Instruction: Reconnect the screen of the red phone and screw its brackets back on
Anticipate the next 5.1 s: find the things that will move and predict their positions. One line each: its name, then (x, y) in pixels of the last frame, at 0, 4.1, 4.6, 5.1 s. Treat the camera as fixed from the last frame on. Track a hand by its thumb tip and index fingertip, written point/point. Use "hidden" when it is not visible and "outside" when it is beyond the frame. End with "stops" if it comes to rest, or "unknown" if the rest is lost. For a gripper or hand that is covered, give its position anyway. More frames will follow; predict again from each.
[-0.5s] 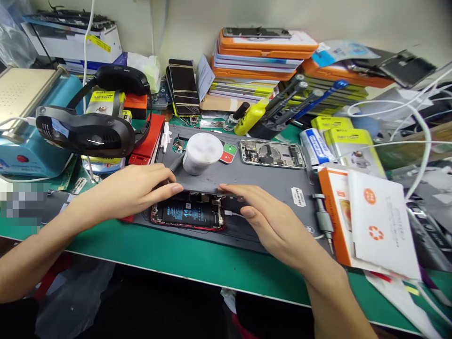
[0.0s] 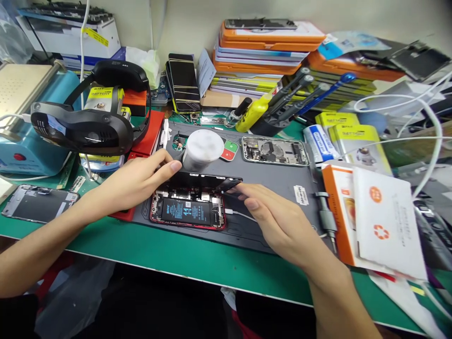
red phone with hinged-open black screen: (192, 200) (191, 190) stops

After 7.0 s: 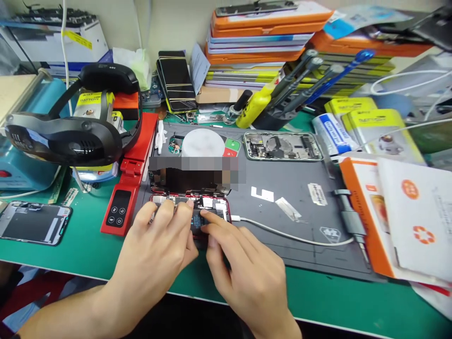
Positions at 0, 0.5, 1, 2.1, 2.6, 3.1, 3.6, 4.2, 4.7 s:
red phone with hinged-open black screen: (191, 199) (191, 199) (191, 199) (191, 199) (191, 199) (191, 199) (191, 199) (189, 202) (191, 213)
left hand: (188, 226)/(191, 204) (196, 218)/(192, 199) (192, 222)/(193, 201) (187, 218)/(195, 198) (192, 227)/(195, 212) unknown

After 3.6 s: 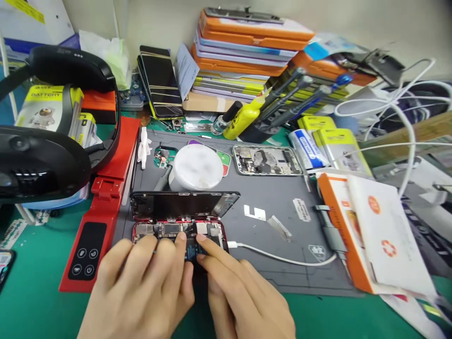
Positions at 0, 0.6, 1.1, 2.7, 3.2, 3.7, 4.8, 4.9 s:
red phone with hinged-open black screen: (182, 224) (181, 237) (183, 250) hidden hidden (168, 244) (181, 257) (170, 258)
white charging cable: (282, 260) (282, 260) (282, 260) (273, 235) (280, 233) (304, 241) (322, 268) (344, 273)
left hand: (175, 272)/(184, 248) (151, 220)/(147, 200) (154, 276)/(164, 224) unknown
right hand: (216, 276)/(199, 261) (284, 299)/(261, 290) (305, 306)/(282, 297) (217, 232)/(225, 235) (216, 259)/(234, 252) (249, 266)/(245, 246) (262, 257)/(256, 243) (278, 257)/(261, 241)

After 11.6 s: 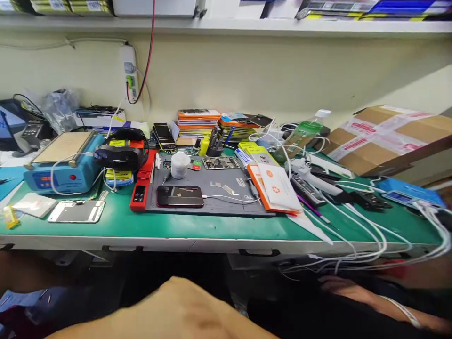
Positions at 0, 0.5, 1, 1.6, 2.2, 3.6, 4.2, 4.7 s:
red phone with hinged-open black screen: (180, 196) (181, 189) (183, 187) stops
white round plastic jar: (180, 165) (180, 165) (180, 165) (180, 165) (180, 165) (180, 165) (185, 171) (189, 169)
small grey screwdriver: (167, 176) (167, 176) (167, 176) (167, 176) (160, 166) (164, 168) stops
left hand: (128, 229)/(141, 223) (162, 208)/(164, 186) (172, 189)/(173, 180) (174, 207)/(172, 181) (176, 182)/(166, 170) (171, 211)/(180, 181) (175, 202)/(177, 187) (170, 204)/(177, 190)

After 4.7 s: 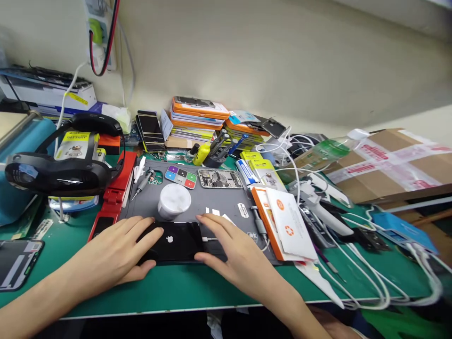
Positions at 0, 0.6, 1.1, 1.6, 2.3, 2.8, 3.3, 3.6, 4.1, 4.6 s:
red phone with hinged-open black screen: (173, 242) (178, 240) (175, 235) (177, 232) (175, 240) stops
white charging cable: (214, 240) (214, 240) (214, 240) (214, 240) (214, 240) (214, 240) (266, 243) (261, 246) (255, 245) (255, 242)
left hand: (148, 253)/(160, 232) (159, 247)/(164, 221) (159, 231)/(162, 216) (162, 225)/(164, 218) (154, 260)/(166, 223) (155, 259)/(165, 227) unknown
right hand: (198, 250)/(197, 216) (200, 252)/(195, 222) (211, 235)/(201, 221) (218, 230)/(204, 217) (222, 251)/(214, 216) (213, 260)/(210, 213) (224, 239)/(216, 232) (213, 239)/(208, 231) (212, 239)/(205, 229) (224, 238)/(213, 237)

